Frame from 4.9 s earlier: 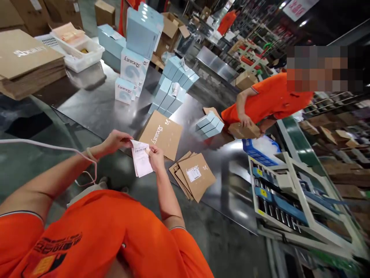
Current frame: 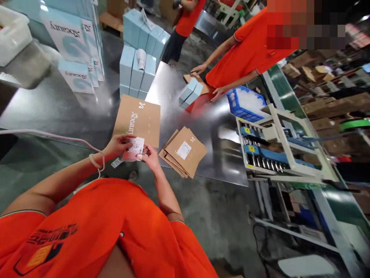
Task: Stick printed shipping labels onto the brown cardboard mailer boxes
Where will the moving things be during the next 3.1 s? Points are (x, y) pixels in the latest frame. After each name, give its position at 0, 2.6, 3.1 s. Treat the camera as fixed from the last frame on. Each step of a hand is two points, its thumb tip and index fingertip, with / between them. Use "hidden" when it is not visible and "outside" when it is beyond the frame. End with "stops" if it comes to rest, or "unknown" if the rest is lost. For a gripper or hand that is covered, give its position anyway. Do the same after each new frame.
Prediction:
strip of white shipping labels: (133, 150) (122, 146) (96, 155)
flat brown cardboard mailer: (138, 124) (184, 143) (188, 153)
white shipping label: (136, 145) (183, 146) (179, 154)
right hand: (136, 154)/(140, 145) (192, 147)/(194, 145) (110, 174)/(114, 172)

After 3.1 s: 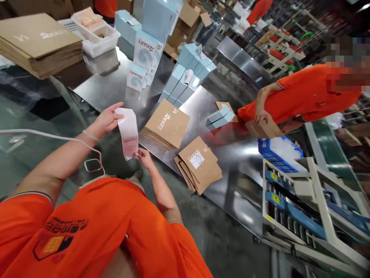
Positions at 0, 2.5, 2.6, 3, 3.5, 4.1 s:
strip of white shipping labels: (128, 133) (148, 145) (149, 143) (138, 144) (107, 139) (106, 116)
flat brown cardboard mailer: (168, 124) hidden hidden (205, 160) stops
white printed label slip: hidden hidden hidden hidden (140, 119) (125, 107)
left hand: (124, 116)/(121, 105) (151, 142)/(151, 140) (149, 141)/(150, 136) (140, 140)/(147, 129) (97, 108)/(98, 104) (111, 96)/(109, 102)

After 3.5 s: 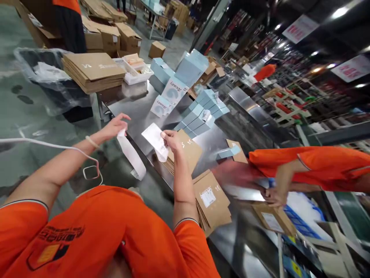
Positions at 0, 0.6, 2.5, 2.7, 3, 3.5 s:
strip of white shipping labels: (131, 154) (133, 133) hidden hidden (124, 101) (129, 118)
white printed label slip: (155, 140) (144, 126) (170, 116) (170, 116) (170, 116) hidden
left hand: (131, 127)/(131, 123) (142, 118)/(138, 122) unknown
right hand: (156, 133)/(160, 138) (157, 115)/(159, 108) (133, 81)/(130, 79) (120, 95)/(119, 90) (120, 107)/(122, 104) (132, 127)/(130, 127)

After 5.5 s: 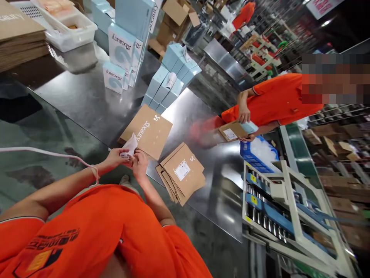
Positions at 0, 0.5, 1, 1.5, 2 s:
strip of white shipping labels: (129, 148) (135, 156) (118, 162) (124, 159) (131, 161)
flat brown cardboard mailer: (147, 132) (147, 132) (147, 132) (153, 134) (188, 174)
white shipping label: (131, 144) (146, 135) (150, 131) (153, 136) (186, 174)
left hand: (131, 161)/(129, 154) (137, 162)/(137, 161) (119, 165)/(119, 163) (129, 152)/(132, 142) (133, 163)/(138, 150)
right hand: (131, 157)/(131, 160) (157, 129)/(157, 129) (138, 130)/(143, 122) (167, 146)/(168, 145) (168, 167)/(172, 164)

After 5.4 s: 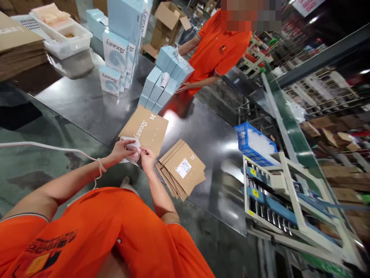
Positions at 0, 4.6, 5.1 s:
strip of white shipping labels: (132, 150) (129, 159) (124, 162)
white shipping label: (134, 146) (188, 166) (188, 166)
left hand: (136, 152)/(136, 143) (134, 158)/(134, 160) (120, 161)/(117, 162)
right hand: (136, 146)/(138, 149) (152, 129)/(152, 129) (144, 129)/(148, 121)

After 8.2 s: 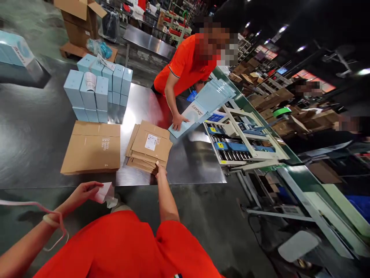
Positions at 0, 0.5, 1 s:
strip of white shipping labels: (105, 194) (101, 192) (90, 182)
left hand: (103, 188)/(103, 188) (101, 186)/(100, 188) (93, 182)/(94, 176)

